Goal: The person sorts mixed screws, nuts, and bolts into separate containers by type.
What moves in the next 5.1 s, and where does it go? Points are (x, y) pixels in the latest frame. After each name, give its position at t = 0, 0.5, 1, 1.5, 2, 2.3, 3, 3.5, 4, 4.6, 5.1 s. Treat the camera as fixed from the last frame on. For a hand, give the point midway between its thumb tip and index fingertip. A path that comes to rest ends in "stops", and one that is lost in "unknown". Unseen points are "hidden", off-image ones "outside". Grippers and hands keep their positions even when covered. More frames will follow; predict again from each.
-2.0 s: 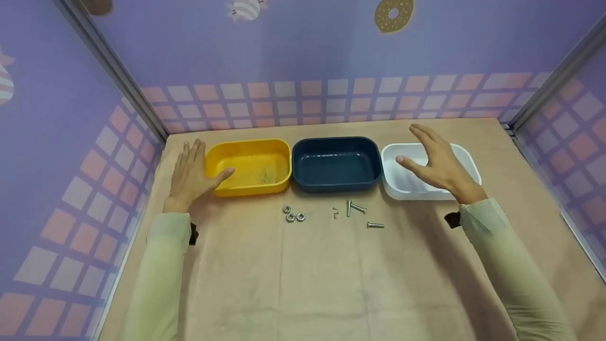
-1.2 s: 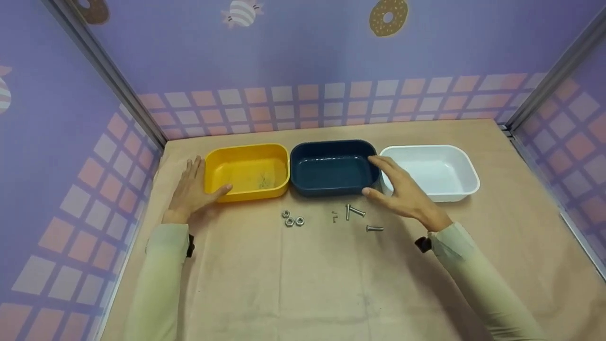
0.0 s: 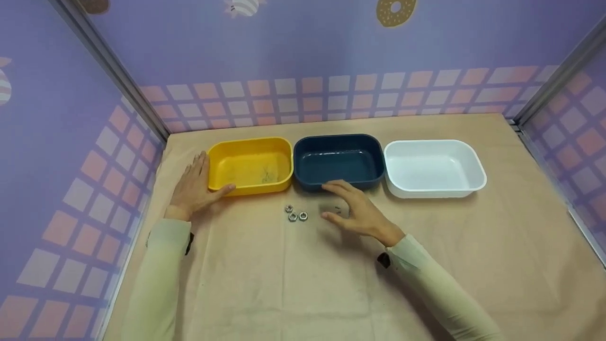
silver hex nut: (303, 216) (303, 216) (303, 216) (302, 216) (304, 216) (304, 212) (296, 197) (282, 182) (266, 167) (260, 155) (261, 153)
right hand: (318, 197) (306, 203) (298, 211) (297, 214) (299, 214) (299, 211) (292, 196) (277, 182) (262, 165) (256, 154) (256, 151)

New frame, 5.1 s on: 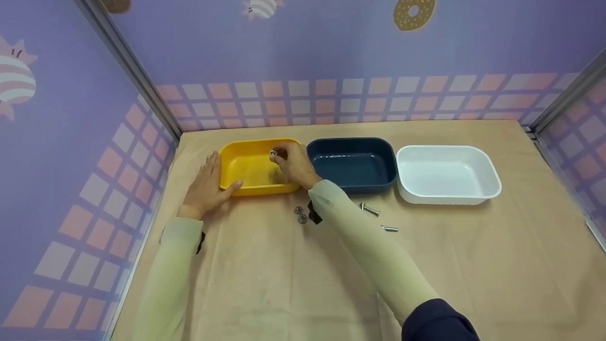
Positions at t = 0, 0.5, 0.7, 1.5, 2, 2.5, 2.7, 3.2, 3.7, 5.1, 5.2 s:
silver hex nut: (273, 153) hidden hidden hidden (295, 174) stops
right hand: (268, 151) (269, 147) (269, 146) (274, 158) (281, 171) (290, 193) (293, 201) (297, 212) stops

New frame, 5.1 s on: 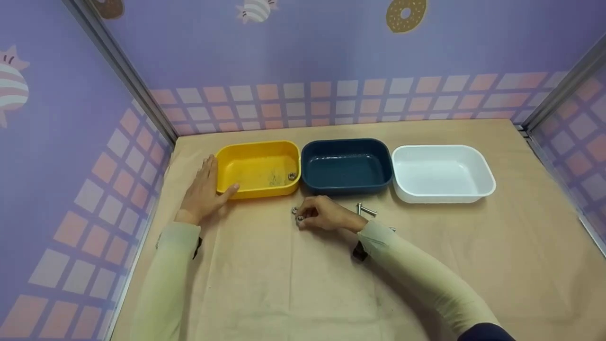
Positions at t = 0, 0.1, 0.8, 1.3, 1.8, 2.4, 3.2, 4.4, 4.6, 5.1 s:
silver hex nut: (299, 219) (299, 218) (291, 205) (280, 189) (264, 174) (257, 150) (264, 183) stops
right hand: (295, 217) (295, 217) (286, 203) (274, 187) (259, 172) (251, 150) (251, 142) (256, 156) (261, 161) (276, 171)

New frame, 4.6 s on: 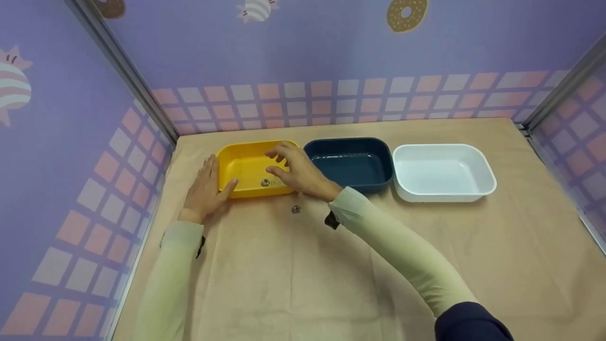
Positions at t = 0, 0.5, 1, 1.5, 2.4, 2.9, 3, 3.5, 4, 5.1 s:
silver hex nut: (295, 208) (295, 208) (295, 208) (296, 209) (296, 209) (296, 211) (297, 212) (297, 210) (293, 203) (278, 175)
right hand: (262, 160) (277, 170) (287, 188) (289, 197) (292, 205) (292, 209) (293, 209) (293, 207) (290, 200) (274, 172)

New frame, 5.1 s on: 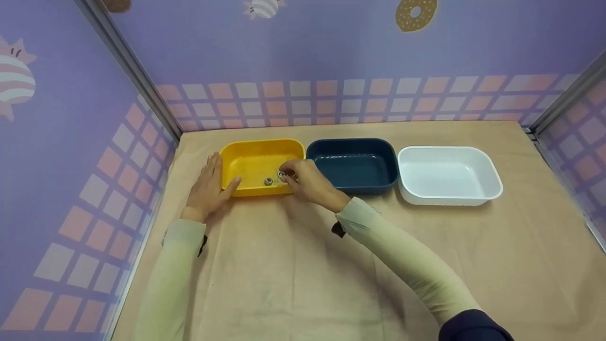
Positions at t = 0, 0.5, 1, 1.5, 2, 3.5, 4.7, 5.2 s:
silver hex nut: (281, 174) (271, 162) (271, 150) (276, 154) (282, 158) stops
right hand: (277, 172) (266, 161) (266, 150) (269, 145) (276, 145) (335, 178) (345, 212) (347, 213)

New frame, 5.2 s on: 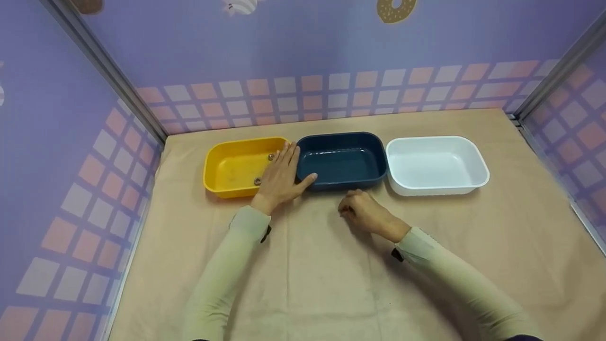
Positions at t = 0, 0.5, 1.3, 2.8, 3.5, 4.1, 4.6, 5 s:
tiny silver screw: (341, 212) (341, 211) (339, 194) (328, 153) hidden hidden hidden hidden
right hand: (338, 209) (339, 208) (338, 190) (324, 147) (329, 144) (329, 146) (329, 156) (328, 170)

